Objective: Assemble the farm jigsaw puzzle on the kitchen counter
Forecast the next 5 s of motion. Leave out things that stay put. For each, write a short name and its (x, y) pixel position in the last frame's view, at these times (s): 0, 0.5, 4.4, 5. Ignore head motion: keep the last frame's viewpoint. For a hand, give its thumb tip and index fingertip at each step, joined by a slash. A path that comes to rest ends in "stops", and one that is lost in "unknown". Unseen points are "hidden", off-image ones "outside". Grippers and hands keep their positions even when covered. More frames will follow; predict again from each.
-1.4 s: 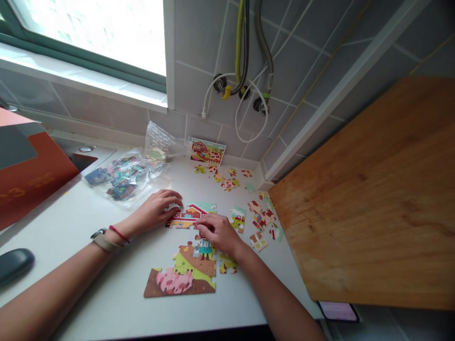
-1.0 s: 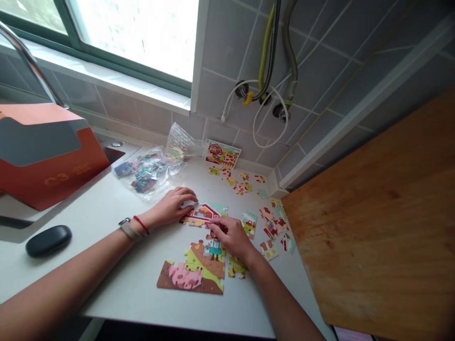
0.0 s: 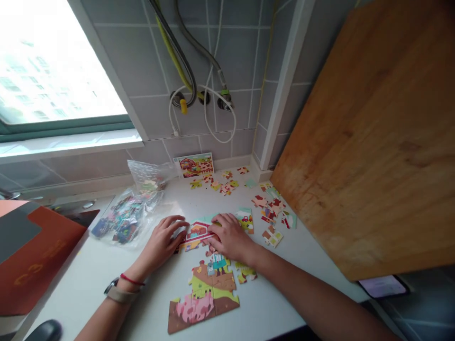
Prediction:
left hand: (184, 232)/(188, 227) (213, 233)/(217, 226) unknown
right hand: (205, 240)/(207, 233) (205, 241)/(202, 229) (202, 252)/(200, 229) (201, 252)/(198, 228)

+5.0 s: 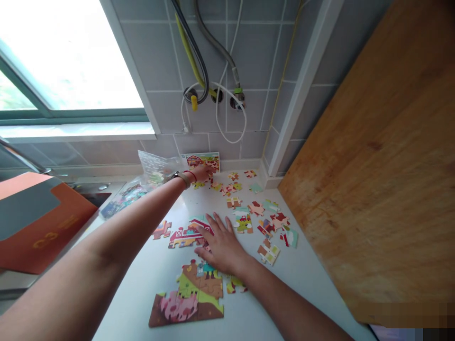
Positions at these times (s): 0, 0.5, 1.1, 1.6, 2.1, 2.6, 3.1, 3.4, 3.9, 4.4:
left hand: (216, 175)/(215, 172) (211, 181)/(210, 179) (213, 184)/(211, 181) (213, 186)/(211, 181) unknown

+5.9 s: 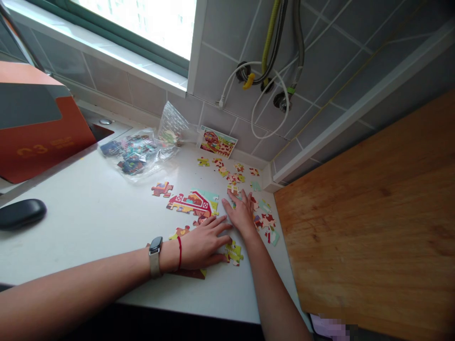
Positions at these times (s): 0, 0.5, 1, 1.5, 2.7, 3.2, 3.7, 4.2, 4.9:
left hand: (225, 259)/(229, 244) (227, 259)/(229, 245) (226, 259)/(228, 246) (226, 258)/(228, 246) (224, 260)/(230, 244) (223, 259)/(229, 245) (223, 257)/(230, 252) (228, 241)/(233, 236) (214, 201)/(220, 208)
right hand: (224, 200)/(229, 191) (227, 198)/(226, 191) (225, 199)/(221, 196) (222, 200)/(230, 186) (221, 202)/(224, 191) (222, 200)/(225, 191) (250, 191)/(254, 188) (261, 250)/(260, 239) (255, 253)/(259, 240)

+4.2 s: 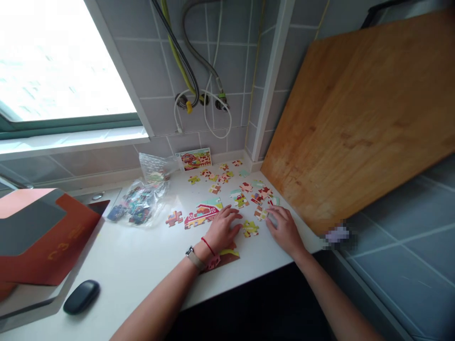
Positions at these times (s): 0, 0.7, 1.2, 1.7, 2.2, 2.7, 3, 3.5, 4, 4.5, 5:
red barn door puzzle piece: (174, 219) (174, 219) (174, 219) (174, 219) (174, 219) (174, 219) (174, 219) (173, 218) (172, 218) (175, 213) (204, 228)
mint sky and roof edge puzzle piece: (274, 201) (274, 201) (274, 201) (272, 198) (276, 199) (190, 208) (189, 210) stops
left hand: (241, 224)/(243, 218) (213, 201)/(222, 205) (215, 201)/(223, 203) (221, 204)/(226, 208) (222, 218)/(226, 221) (179, 211)/(182, 207) (184, 217)/(187, 208) (189, 226)/(187, 211) (172, 227)/(176, 214) (174, 209)/(174, 206) (202, 223)/(202, 225)
right hand: (268, 215)/(264, 209) (266, 220)/(264, 210) (268, 214)/(268, 207) (269, 200)/(275, 195) (269, 199)/(268, 194) (189, 205)/(187, 205) (190, 207)/(186, 208) (190, 199)/(191, 202) (211, 202)/(212, 206) (212, 206)/(212, 210) (212, 209)/(210, 212)

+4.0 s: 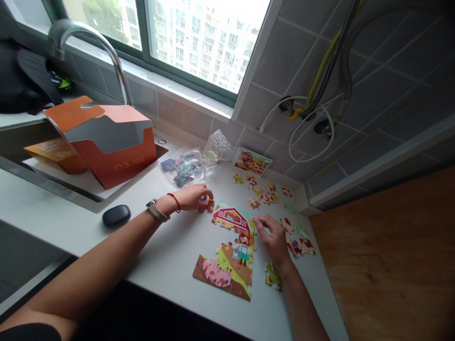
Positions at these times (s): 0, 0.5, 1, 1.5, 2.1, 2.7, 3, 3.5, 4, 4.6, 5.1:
red barn door puzzle piece: (207, 203) (216, 202) (233, 238) (229, 237) (223, 235) (228, 238) (229, 237) (229, 239) (230, 238) (241, 232) (241, 232)
left hand: (201, 210)/(211, 201) (216, 199)/(216, 194) (232, 231)/(231, 233) (224, 222)/(224, 217) (217, 244)/(216, 232) (224, 240)/(222, 233) (224, 240)/(223, 233) (225, 239)/(227, 232) (225, 238)/(229, 234) (216, 211)/(218, 210) (220, 238)/(224, 220)
right hand: (255, 220)/(251, 222) (251, 223)/(247, 225) (248, 225)/(244, 225) (231, 251)/(231, 233) (227, 250)/(231, 238) (230, 249)/(234, 236) (233, 246)/(233, 231) (233, 245)/(232, 232) (235, 240)/(232, 231) (240, 236)/(238, 219) (252, 230)/(251, 216)

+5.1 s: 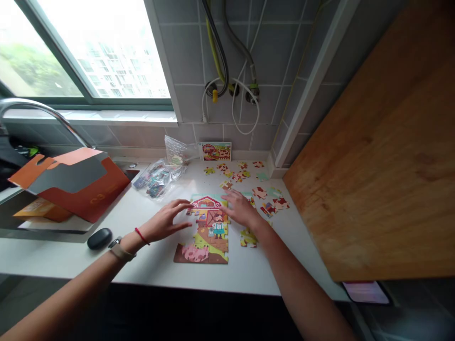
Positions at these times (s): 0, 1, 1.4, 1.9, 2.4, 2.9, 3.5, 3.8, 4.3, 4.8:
barn window puzzle piece: (268, 209) (268, 209) (268, 209) (268, 209) (265, 207) (206, 212) (191, 209) stops
brown spotted cow puzzle piece: (281, 204) (281, 204) (269, 201) (275, 200) (277, 202) stops
left hand: (189, 225)/(193, 209) (186, 262)/(181, 243) (191, 248)/(188, 231) (208, 196)/(207, 199) (201, 194)/(201, 198) (187, 199)/(190, 201) (186, 217)/(191, 205) (189, 220)/(189, 210) (190, 219)/(193, 207) (187, 223)/(194, 210)
right hand: (222, 209)/(222, 197) (261, 207)/(264, 198) (261, 208)/(265, 202) (268, 192)/(268, 194) (263, 213)/(268, 207) (212, 208)/(218, 206) (204, 217)/(200, 212) stops

